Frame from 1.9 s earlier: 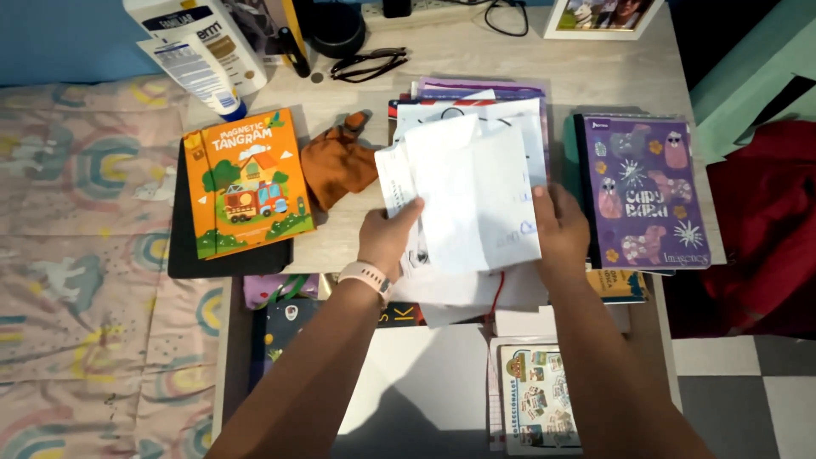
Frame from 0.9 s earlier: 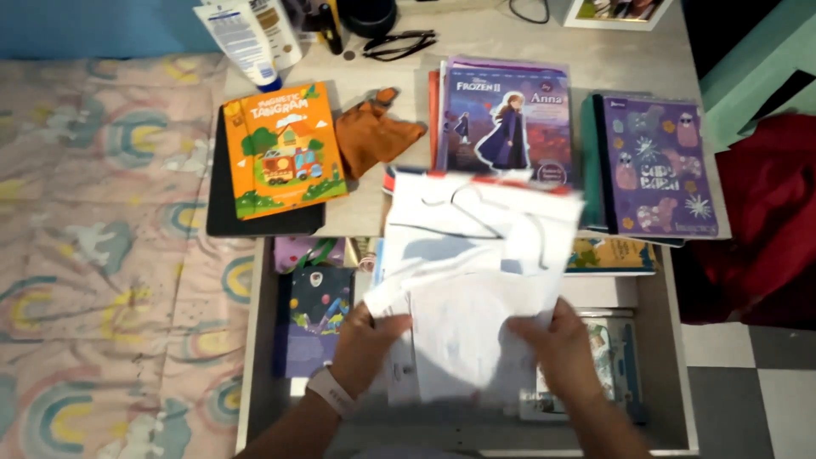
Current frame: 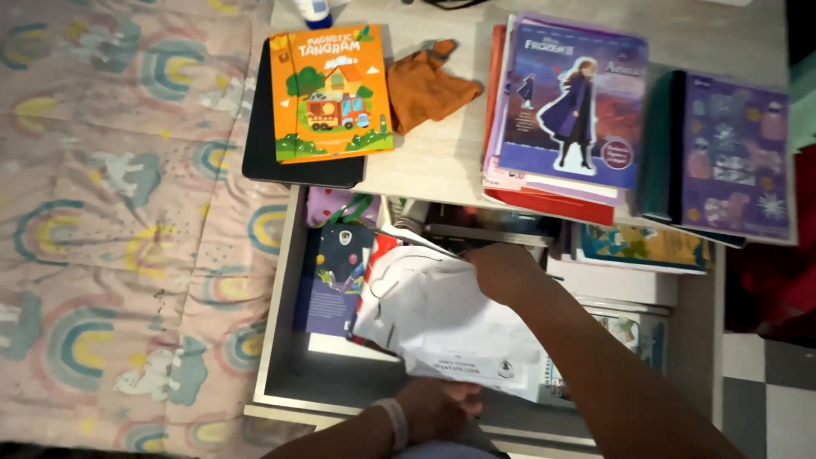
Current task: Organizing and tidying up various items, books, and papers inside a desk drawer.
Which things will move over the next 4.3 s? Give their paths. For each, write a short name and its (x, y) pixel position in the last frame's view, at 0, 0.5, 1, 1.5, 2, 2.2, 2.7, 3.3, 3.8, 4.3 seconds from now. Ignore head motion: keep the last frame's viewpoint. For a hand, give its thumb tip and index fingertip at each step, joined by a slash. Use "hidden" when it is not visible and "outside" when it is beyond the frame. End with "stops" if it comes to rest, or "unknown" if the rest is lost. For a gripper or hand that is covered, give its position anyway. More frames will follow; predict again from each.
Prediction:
stack of white papers: (449, 316) (443, 365) (440, 353) (450, 334) (449, 346) (451, 345) (462, 345) (465, 343) (444, 342) (454, 338)
left hand: (463, 388)/(471, 386) (361, 397)/(350, 403) (340, 316)/(375, 334) (376, 353)/(384, 345) (381, 328)/(368, 322) (388, 345)/(381, 336) (424, 349)/(415, 298) (452, 337)/(459, 291) (387, 351)/(367, 332) (402, 362)/(383, 320)
right hand: (486, 268)/(474, 266) (501, 320)/(486, 318) (472, 307)/(466, 294) (515, 296)/(522, 282) (505, 347)/(512, 336) (516, 339)/(514, 341) (499, 356)/(506, 351) (557, 328)/(546, 340) (517, 340)/(510, 348) (532, 336)/(552, 328)

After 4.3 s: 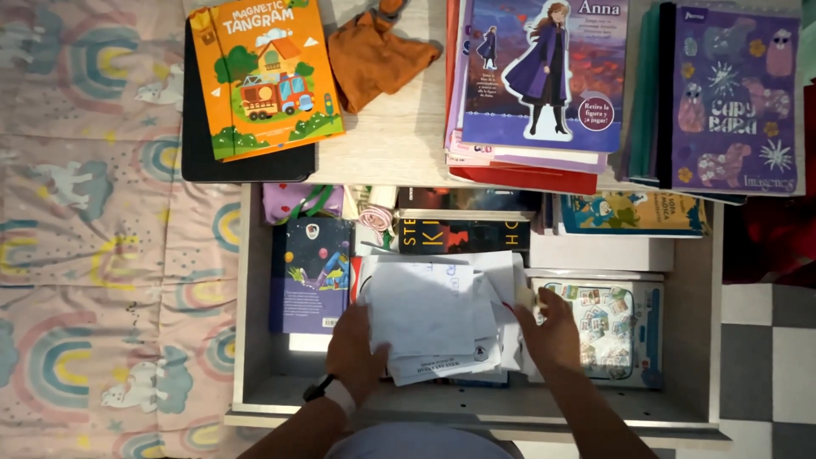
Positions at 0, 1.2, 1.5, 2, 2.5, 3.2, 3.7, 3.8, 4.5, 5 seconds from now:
stack of white papers: (436, 317) (436, 311) (443, 311) (455, 294) stops
notebook stack with purple capybara cover: (729, 102) (729, 102) (729, 102) (729, 102) (709, 83) (670, 197) (635, 291) (613, 315) (479, 355) (521, 261)
left hand: (386, 346)/(363, 305) (396, 346)/(406, 295) (423, 313)/(406, 261) (490, 290)/(482, 266) (692, 121)/(636, 113) (652, 216)/(630, 218) (605, 304)/(576, 271) (580, 310)/(556, 265) (442, 335)/(432, 315) (462, 278)/(490, 254)
right hand: (519, 305)/(542, 293) (476, 327)/(468, 271) (669, 232)/(654, 224) (794, 157)/(811, 160) (752, 116)/(752, 117) (741, 209)/(724, 208) (654, 326)/(640, 305) (628, 353)/(617, 332) (531, 409)/(527, 344) (633, 346)/(616, 290)

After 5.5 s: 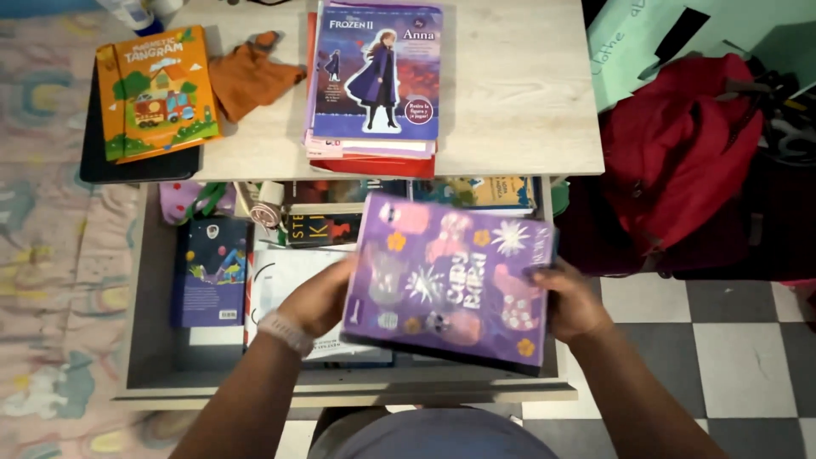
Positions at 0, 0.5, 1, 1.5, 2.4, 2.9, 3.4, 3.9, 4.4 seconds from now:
notebook stack with purple capybara cover: (449, 283) (458, 311) (472, 312) stops
book stack with Frozen II cover: (376, 83) (376, 83) (376, 83) (376, 83) (376, 83) (381, 70) (375, 73) (361, 137) (348, 205)
left hand: (347, 249)/(388, 259) (419, 300)/(407, 309) (430, 313)/(423, 312) (434, 309)/(424, 309) (402, 273)/(377, 252) (317, 113)/(305, 111) (323, 98)/(332, 130) (315, 163)/(323, 174) (300, 241)/(317, 245)
right hand: (537, 277)/(521, 252) (510, 298)/(506, 293) (506, 301)/(517, 287) (492, 339)/(505, 304) (500, 268)/(515, 245) (448, 118)/(460, 114) (450, 133)/(452, 131) (437, 222)/(436, 215) (421, 239)/(409, 239)

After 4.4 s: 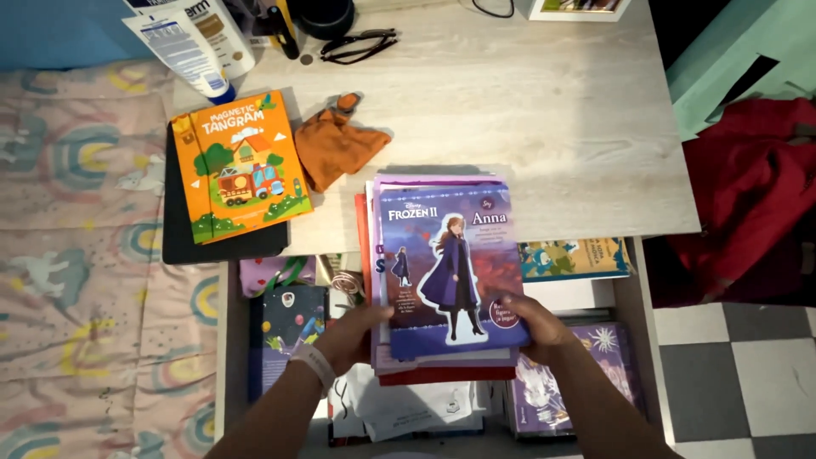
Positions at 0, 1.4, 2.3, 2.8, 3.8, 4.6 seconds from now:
book stack with Frozen II cover: (446, 275) outside (406, 394) (282, 346) (410, 397) (411, 386)
left hand: (390, 308)/(396, 305) (423, 429)/(440, 394) (342, 393)/(365, 361) (255, 388)/(256, 358) (416, 425)/(427, 426) (366, 389)/(326, 385)
right hand: (506, 297)/(487, 293) outside/(570, 402) (461, 361)/(464, 291) (345, 324)/(343, 249) (359, 355)/(390, 332) (450, 380)/(476, 336)

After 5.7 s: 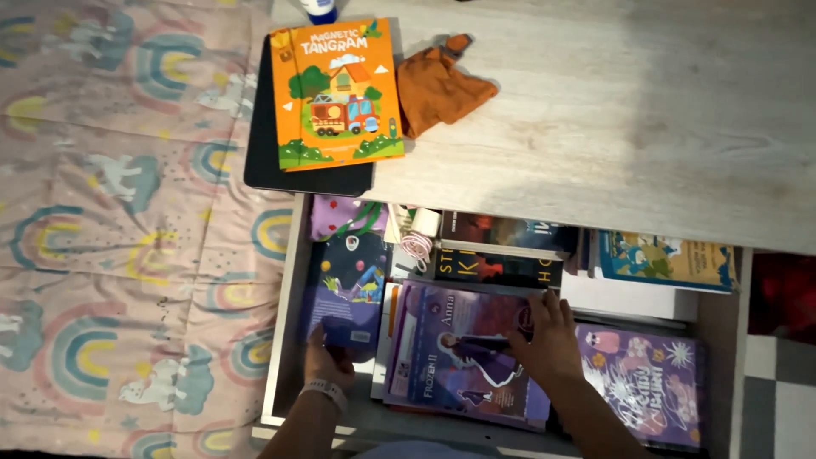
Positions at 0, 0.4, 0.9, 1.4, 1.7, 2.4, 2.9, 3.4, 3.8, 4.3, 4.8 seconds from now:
dark blue illustrated book: (347, 291) (332, 317) (474, 322) (511, 241) (512, 235) (515, 226) (515, 226) (515, 226) (515, 226) hidden hidden
orange Magnetic Tangram book: (337, 94) (337, 94) (337, 94) (337, 94) (337, 94) (335, 108) (335, 97) (380, 196) (473, 318) (513, 255) (516, 248)
left hand: (318, 325)/(334, 334) (306, 352)/(318, 338) (413, 323)/(420, 322) (446, 280)/(446, 265) (362, 186)/(350, 162) (315, 198)/(326, 170) (282, 159)/(288, 166) (310, 273)/(313, 257) (380, 310)/(391, 302) (441, 316)/(448, 309) (394, 329)/(381, 318)
right hand: (512, 337)/(534, 295) (507, 329)/(523, 295) (499, 347)/(482, 342) (519, 252)/(512, 246) (520, 241)/(515, 239) (488, 265)/(482, 274) (396, 137)/(394, 133) (425, 296)/(417, 275) (504, 363)/(481, 349) (511, 287)/(502, 279) (528, 259)/(510, 282)

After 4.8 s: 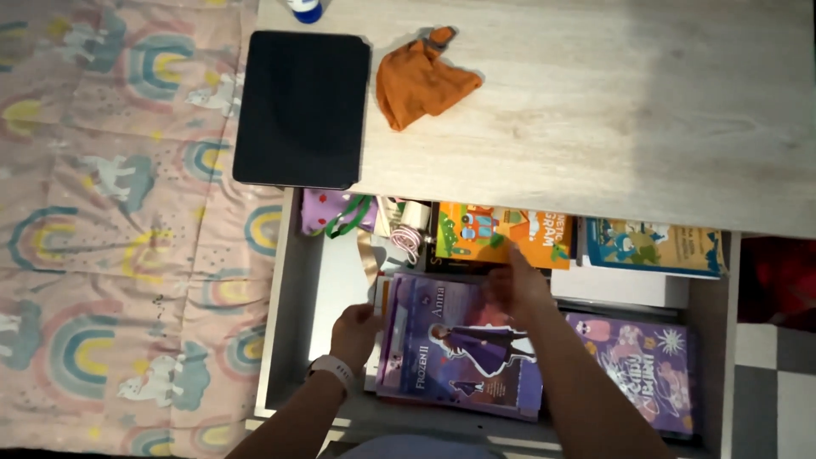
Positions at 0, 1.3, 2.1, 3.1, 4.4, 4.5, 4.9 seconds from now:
book stack with Frozen II cover: (462, 347) (451, 344) (443, 336) stops
black tablet: (302, 110) (302, 110) (302, 110) (286, 86) (439, 343) (459, 346) (466, 339)
left hand: (381, 318)/(369, 307) (389, 332)/(352, 313) (410, 293)/(374, 248) (207, 117)/(181, 121) (355, 393)/(378, 363) (368, 387)/(366, 336) (397, 355)/(393, 359)
right hand: (514, 246)/(497, 269) (531, 374)/(543, 350) (586, 317)/(612, 301) (340, 152)/(341, 152) (520, 277)/(487, 276) (541, 295)/(510, 287) (535, 290)/(537, 289)

